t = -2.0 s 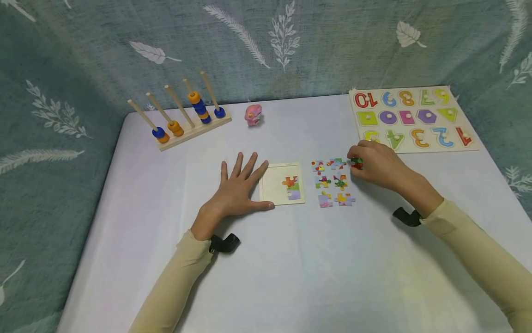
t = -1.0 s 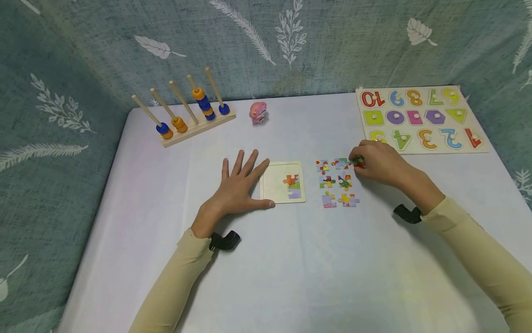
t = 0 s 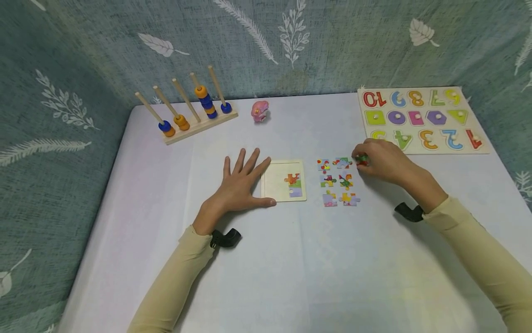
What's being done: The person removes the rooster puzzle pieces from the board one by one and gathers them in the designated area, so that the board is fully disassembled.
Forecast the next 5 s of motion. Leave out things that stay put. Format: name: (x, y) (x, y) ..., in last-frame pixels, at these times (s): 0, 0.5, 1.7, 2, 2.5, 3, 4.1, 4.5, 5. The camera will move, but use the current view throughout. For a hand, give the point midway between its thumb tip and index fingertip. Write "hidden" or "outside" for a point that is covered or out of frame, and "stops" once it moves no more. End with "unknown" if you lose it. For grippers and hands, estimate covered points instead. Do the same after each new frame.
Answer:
orange jigsaw piece: (293, 179) (293, 179) (293, 179) (292, 179) (292, 180) (292, 180) (292, 180) (292, 179) (303, 173)
right hand: (347, 163) (335, 158) (287, 175) (282, 183) (281, 183) (281, 184) (282, 183) (282, 180) (293, 175)

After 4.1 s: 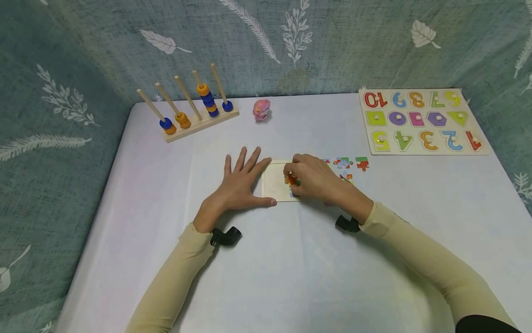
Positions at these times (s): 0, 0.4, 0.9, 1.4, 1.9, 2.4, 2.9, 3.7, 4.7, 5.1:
orange jigsaw piece: (293, 179) (293, 178) (305, 172) (321, 158) (330, 155) (345, 160) (360, 167) (367, 176) (366, 178) hidden
right hand: (283, 182) (283, 179) (294, 174) (310, 161) (319, 158) (336, 162) (350, 169) (354, 179) (355, 181) (338, 172)

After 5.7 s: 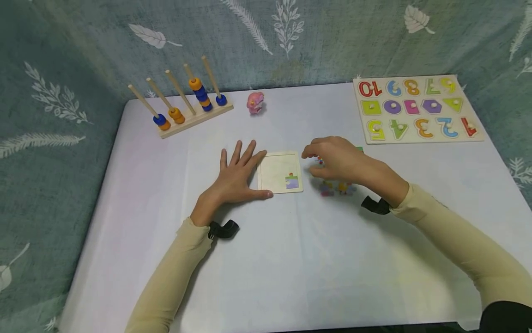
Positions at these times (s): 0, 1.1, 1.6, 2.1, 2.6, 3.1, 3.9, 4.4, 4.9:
purple and green jigsaw piece: (292, 181) (291, 181) (291, 180) (291, 180) (296, 178) (319, 177) (353, 174) (365, 180) (368, 184)
right hand: (300, 165) (282, 182) (282, 183) (282, 184) (286, 181) (307, 181) (341, 177) (351, 183) (354, 189)

